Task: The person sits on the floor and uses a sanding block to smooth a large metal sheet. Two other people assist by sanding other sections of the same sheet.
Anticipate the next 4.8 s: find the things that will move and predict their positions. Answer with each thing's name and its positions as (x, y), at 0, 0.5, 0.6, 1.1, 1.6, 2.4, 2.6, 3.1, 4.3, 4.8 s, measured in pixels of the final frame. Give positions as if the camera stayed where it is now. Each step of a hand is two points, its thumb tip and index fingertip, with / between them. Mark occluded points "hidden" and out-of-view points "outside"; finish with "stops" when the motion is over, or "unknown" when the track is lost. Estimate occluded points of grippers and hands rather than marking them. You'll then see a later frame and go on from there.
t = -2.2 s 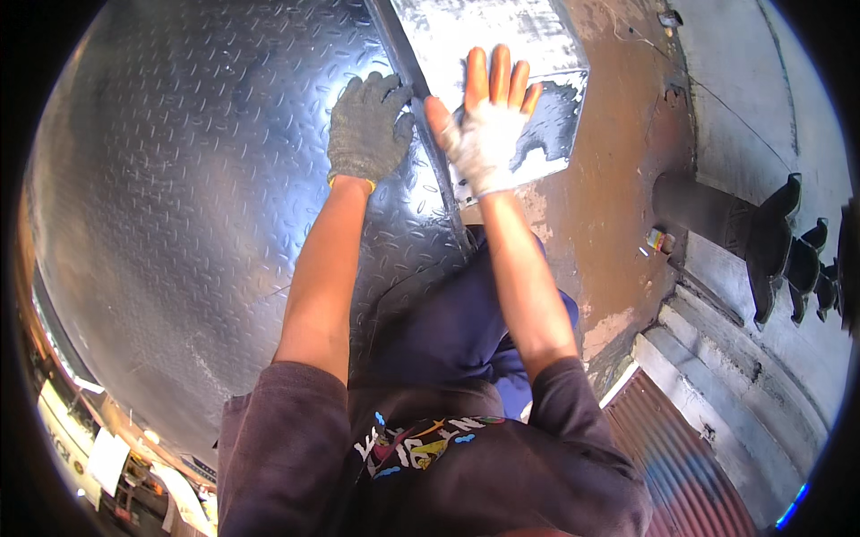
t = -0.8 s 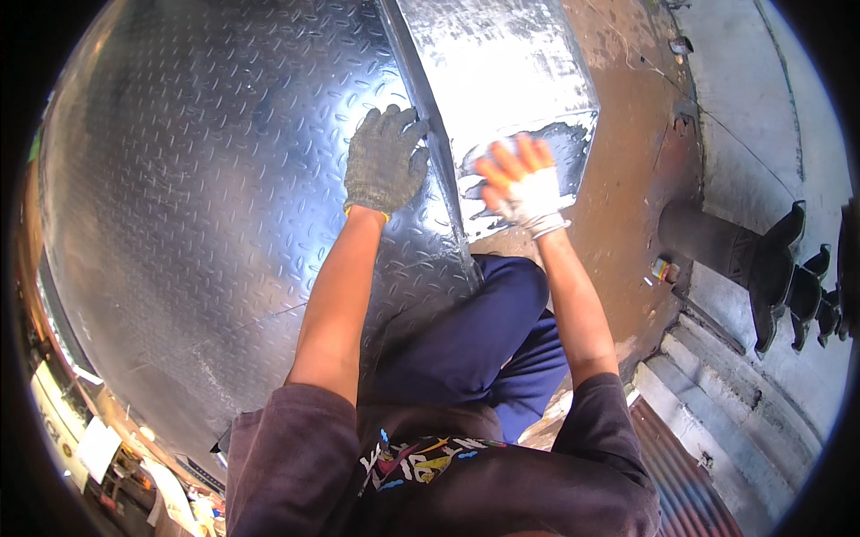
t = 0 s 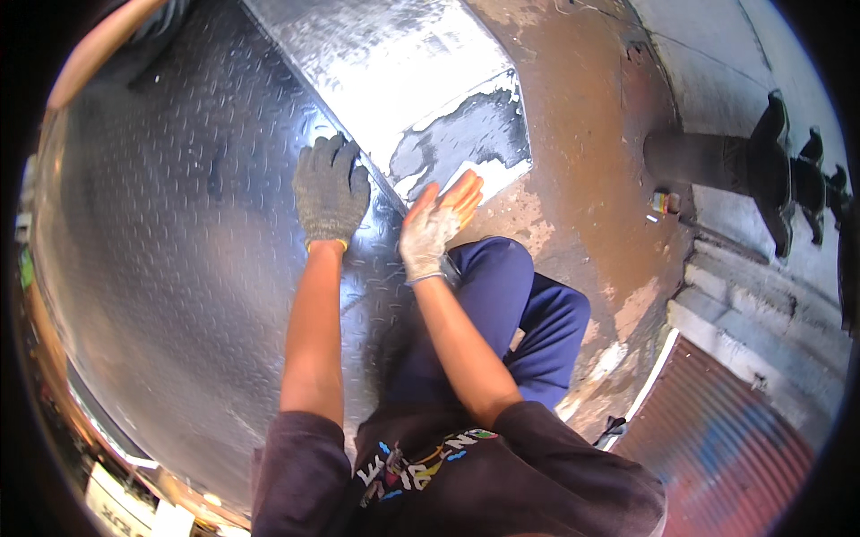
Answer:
white sandpaper piece: (464, 175) (524, 162) (532, 159) (515, 168) (440, 141) (477, 117) (505, 115) (354, 160) (363, 230) (363, 230)
right hand: (434, 187)/(474, 175) (500, 159)/(531, 166) (515, 155)/(540, 160) (457, 161)/(508, 153) (405, 180)/(440, 150) (465, 142)/(478, 105) (467, 138)/(507, 117) (359, 196)/(360, 154) (362, 180)/(399, 135) (478, 166)/(514, 162)

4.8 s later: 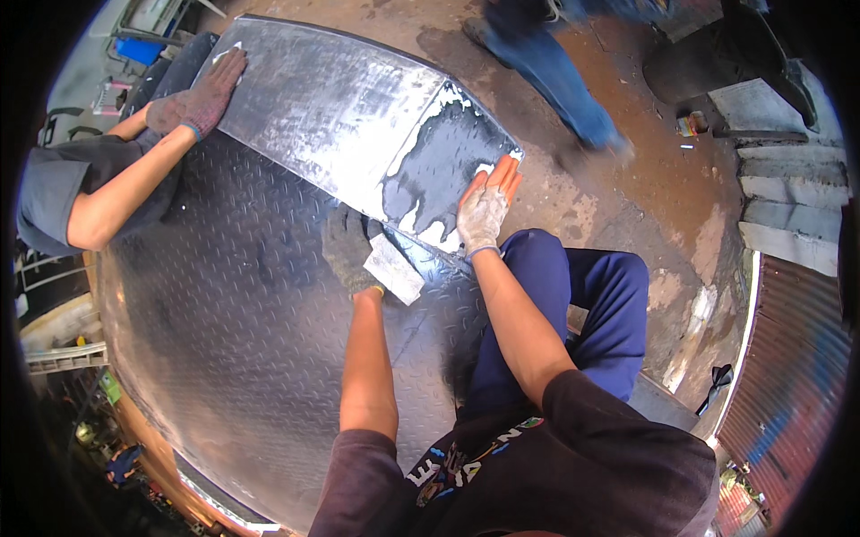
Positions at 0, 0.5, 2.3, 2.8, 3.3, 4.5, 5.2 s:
white sandpaper piece: (394, 268) (394, 268) (394, 268) (389, 265) (403, 266) (491, 170) (491, 176)
right hand: (479, 175)/(508, 155) (513, 149)/(535, 134) (460, 205)/(494, 179) (401, 294)/(412, 248) (412, 282)/(416, 234) (462, 183)/(502, 167) (472, 190)/(506, 165)

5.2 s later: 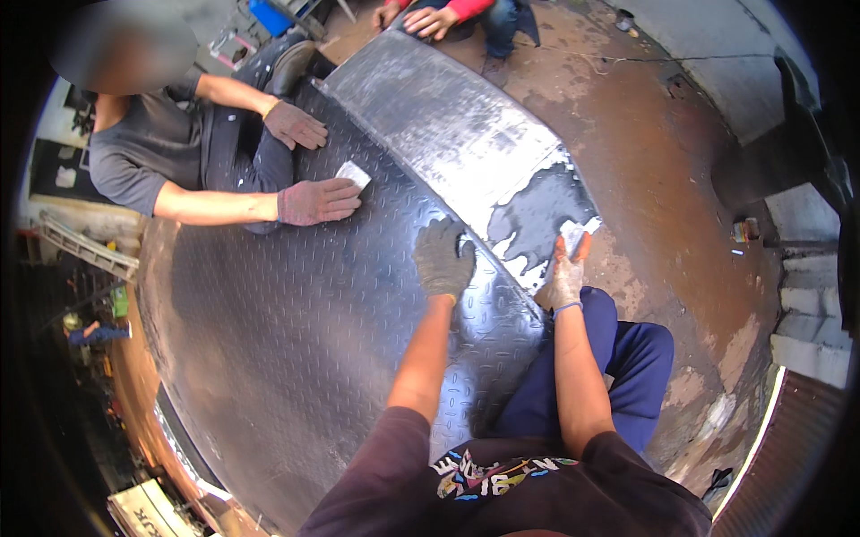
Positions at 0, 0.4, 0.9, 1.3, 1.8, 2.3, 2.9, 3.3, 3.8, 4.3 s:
white sandpaper piece: (572, 236) (564, 239) (555, 235) hidden hidden hidden hidden hidden hidden hidden
left hand: (466, 242)/(459, 227) (541, 262)/(536, 244) (569, 260)/(564, 235) (547, 270)/(556, 243) (542, 266)/(550, 240) stops
right hand: (554, 244)/(586, 232) (555, 241)/(563, 248) (554, 248)/(555, 242) (641, 317)/(633, 290) (644, 352)/(640, 333) (620, 339)/(618, 324) (619, 337)/(615, 325) (615, 334)/(612, 322) (614, 335)/(612, 323) (618, 341)/(614, 329)

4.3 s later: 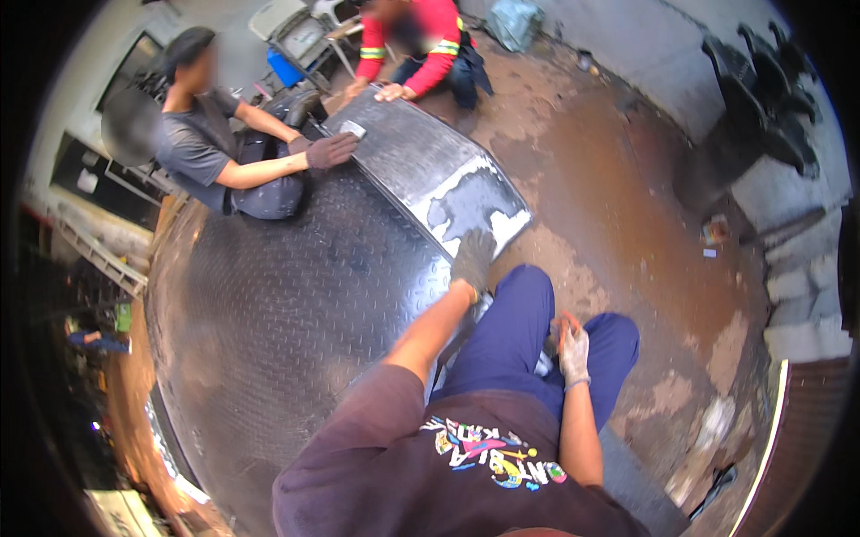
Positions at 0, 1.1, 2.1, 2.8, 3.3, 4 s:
left hand: (488, 260)/(494, 238) (515, 238)/(528, 216) (502, 218)/(516, 205) (514, 236)/(529, 218) (500, 253)/(516, 232) (494, 240)/(504, 215)
right hand: (563, 319)/(560, 311) (554, 323)/(553, 315) (546, 314)/(542, 316) (560, 322)/(557, 316) (574, 329)/(573, 323) (507, 236)/(525, 216)

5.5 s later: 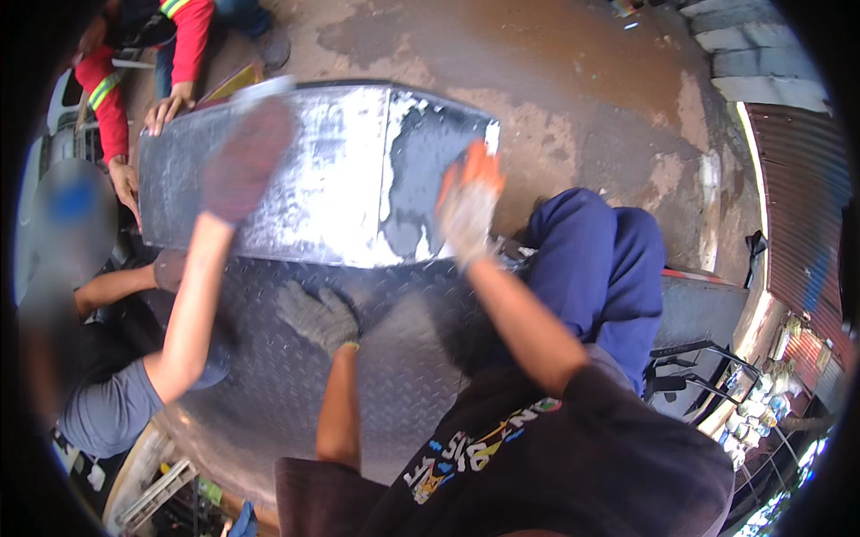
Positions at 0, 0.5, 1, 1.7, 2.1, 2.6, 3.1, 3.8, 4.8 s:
white sandpaper piece: hidden hidden (503, 143) (484, 160) (477, 159) (491, 157) hidden hidden (422, 140)
right hand: (442, 183)/(468, 149) (454, 212)/(476, 179) (484, 170)/(495, 152) (464, 188)/(488, 154) (470, 170)/(489, 138) (489, 143)/(508, 128) (469, 167)/(497, 140) (466, 160)/(494, 128) (422, 189)/(419, 146)

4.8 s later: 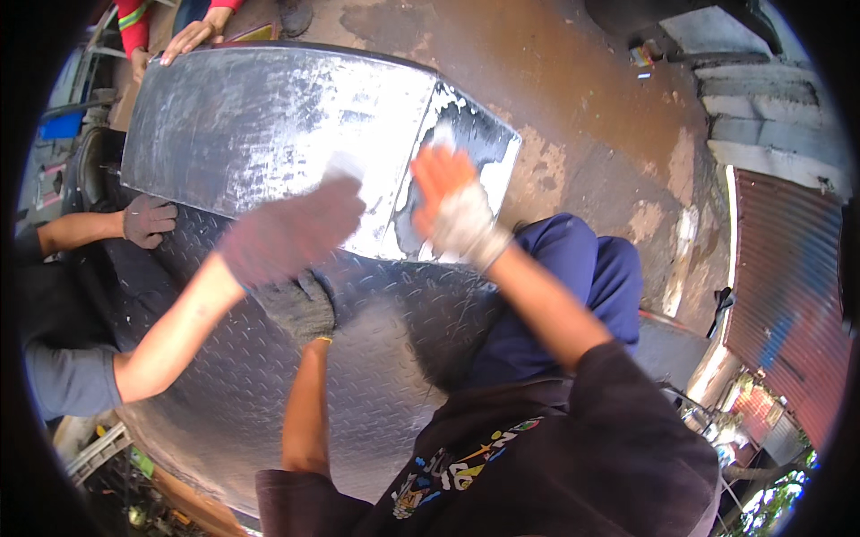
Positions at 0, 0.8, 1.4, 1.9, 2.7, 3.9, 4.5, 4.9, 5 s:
white sandpaper piece: (442, 140) (453, 82) hidden hidden (495, 174) (490, 177) hidden hidden hidden
right hand: (429, 188)/(438, 144) (403, 174)/(419, 119) (397, 192)/(434, 141) (410, 219)/(425, 173) (474, 188)/(501, 164) (486, 178)/(516, 158) (514, 145)/(533, 121) (511, 163)/(533, 134) (523, 138)/(544, 116)

